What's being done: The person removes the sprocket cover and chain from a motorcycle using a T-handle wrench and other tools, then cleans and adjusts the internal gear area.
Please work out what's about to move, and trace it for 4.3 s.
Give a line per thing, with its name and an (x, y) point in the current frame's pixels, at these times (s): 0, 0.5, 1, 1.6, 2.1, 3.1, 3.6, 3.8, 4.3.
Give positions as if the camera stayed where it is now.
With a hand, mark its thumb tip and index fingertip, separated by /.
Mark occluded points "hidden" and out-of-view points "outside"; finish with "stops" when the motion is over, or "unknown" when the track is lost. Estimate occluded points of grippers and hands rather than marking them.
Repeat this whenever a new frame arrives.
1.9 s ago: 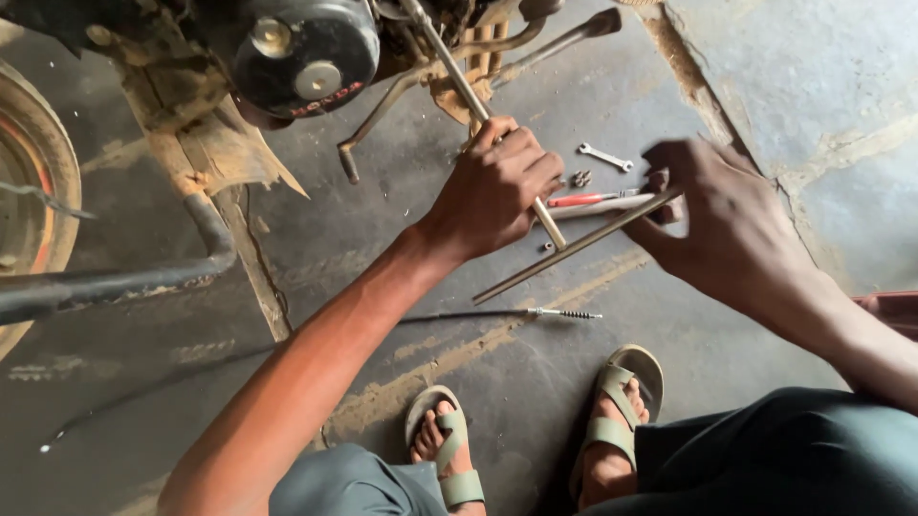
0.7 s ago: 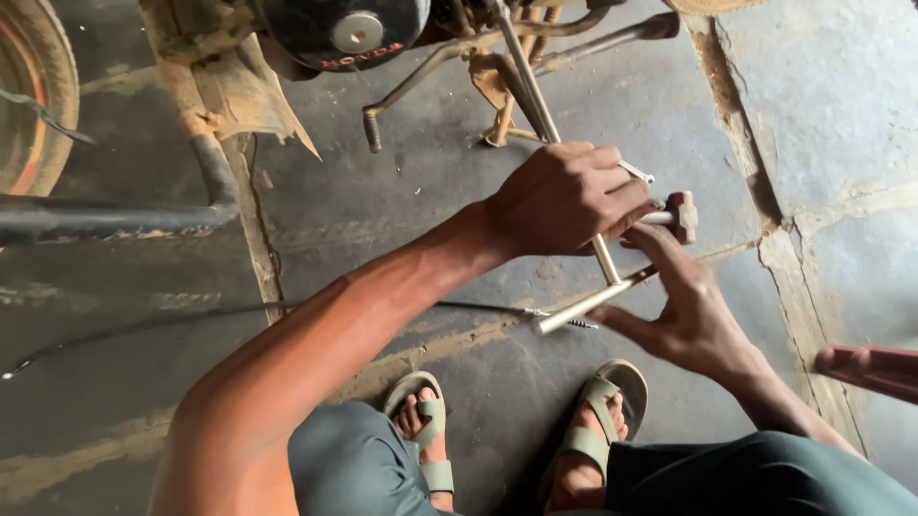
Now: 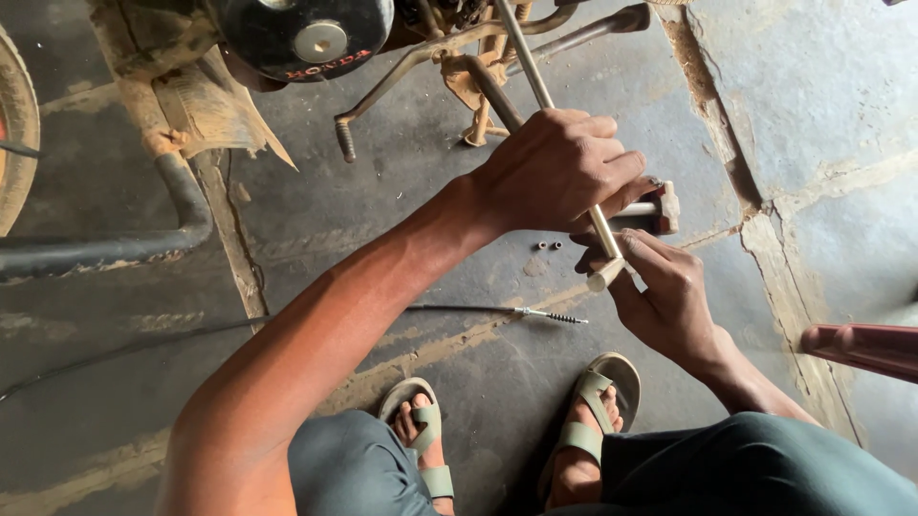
T-handle socket wrench: (554, 126) (547, 122) (537, 121) (538, 116) (540, 114) (562, 176) (542, 249) (497, 267) (477, 280)
left hand: (648, 182)/(603, 181) (637, 190)/(584, 183) (610, 159)/(576, 169) (607, 142)/(579, 155) (606, 151)/(583, 156) (601, 186)/(596, 133) (459, 21)/(452, 19) (434, 7)/(434, 12) outside
right hand: (605, 263)/(587, 236) (570, 268)/(551, 248) (700, 210)/(712, 187) (627, 264)/(630, 247) (580, 299)/(553, 250) (622, 328)/(572, 310) (545, 336)/(570, 344) (523, 334)/(544, 337) (529, 324)/(535, 319)

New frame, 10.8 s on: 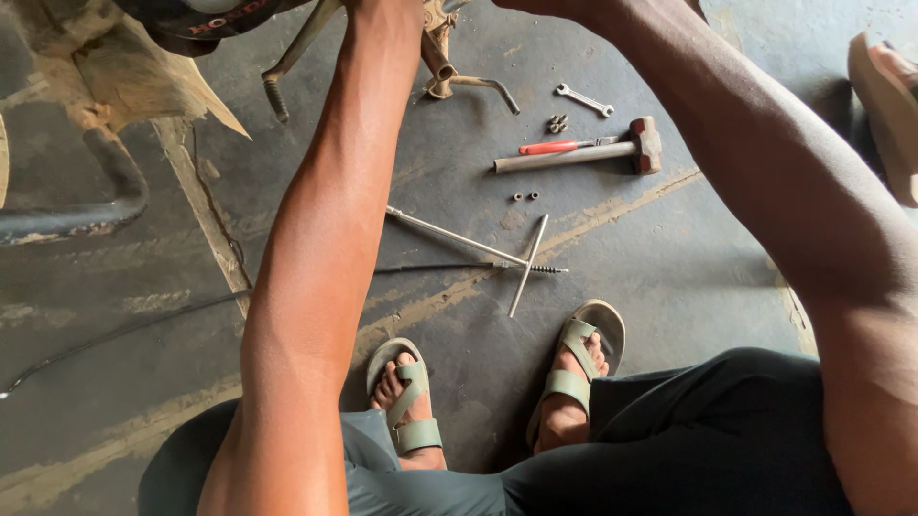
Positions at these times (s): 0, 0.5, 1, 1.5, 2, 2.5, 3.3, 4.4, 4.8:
small metal bolt: hidden hidden (402, 142) (407, 129) (434, 149) (423, 156) (402, 168) stops

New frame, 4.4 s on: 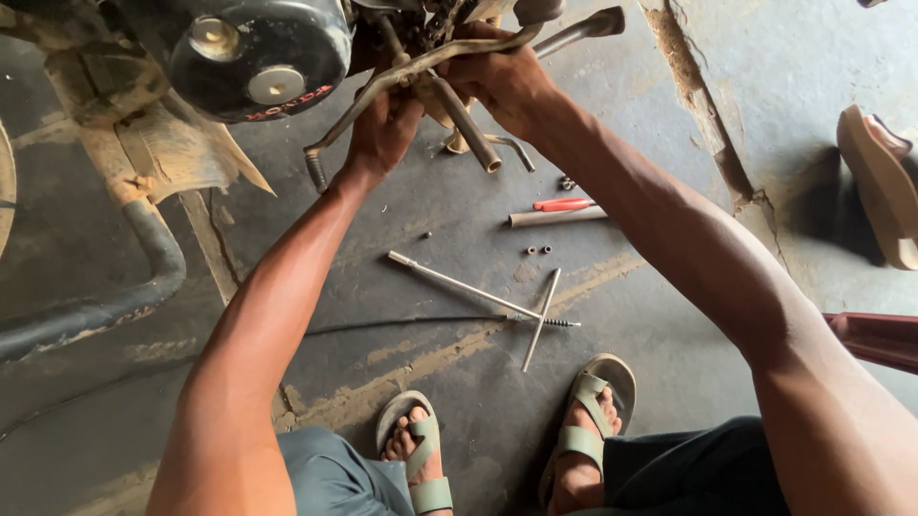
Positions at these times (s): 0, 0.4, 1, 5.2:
left hand: (417, 99)/(422, 85) (416, 98)/(422, 92) (425, 92)/(425, 78) (407, 246)/(408, 242)
right hand: (447, 66)/(442, 43) (439, 65)/(435, 47) (435, 60)/(429, 59) unknown

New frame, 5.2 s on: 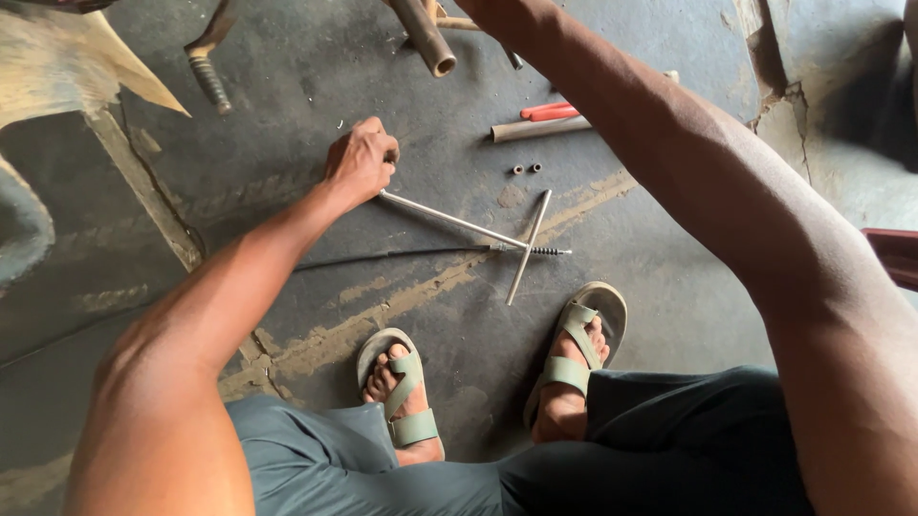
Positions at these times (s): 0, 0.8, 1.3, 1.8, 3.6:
small metal bolt: (389, 156) (382, 153) (391, 167) (411, 200) (411, 200)
left hand: (389, 165)/(391, 161) (366, 152)/(366, 142) (462, 134)/(461, 121) outside outside

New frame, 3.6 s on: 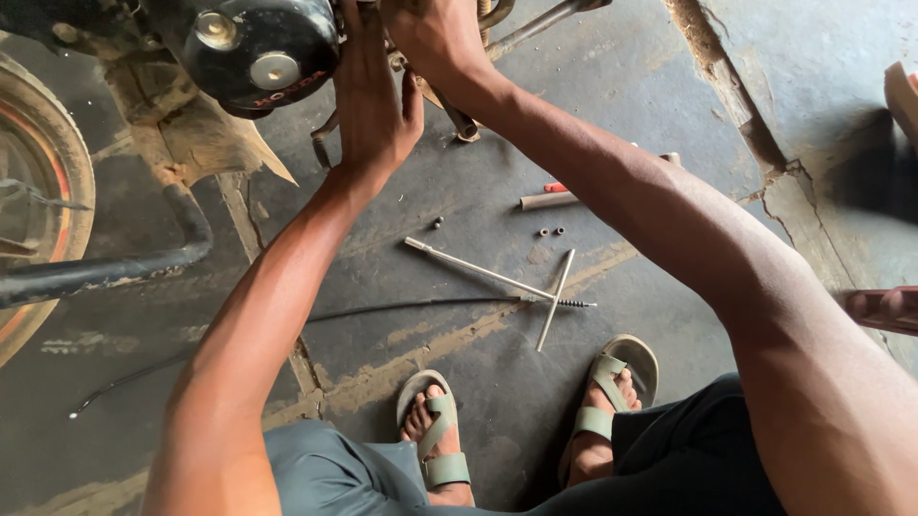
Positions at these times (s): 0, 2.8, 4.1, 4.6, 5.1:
left hand: (413, 73)/(370, 10) (410, 25)/(408, 40) (429, 15)/outside outside outside
right hand: outside/(394, 3) (480, 236)/(481, 228) outside/(470, 7) outside unknown

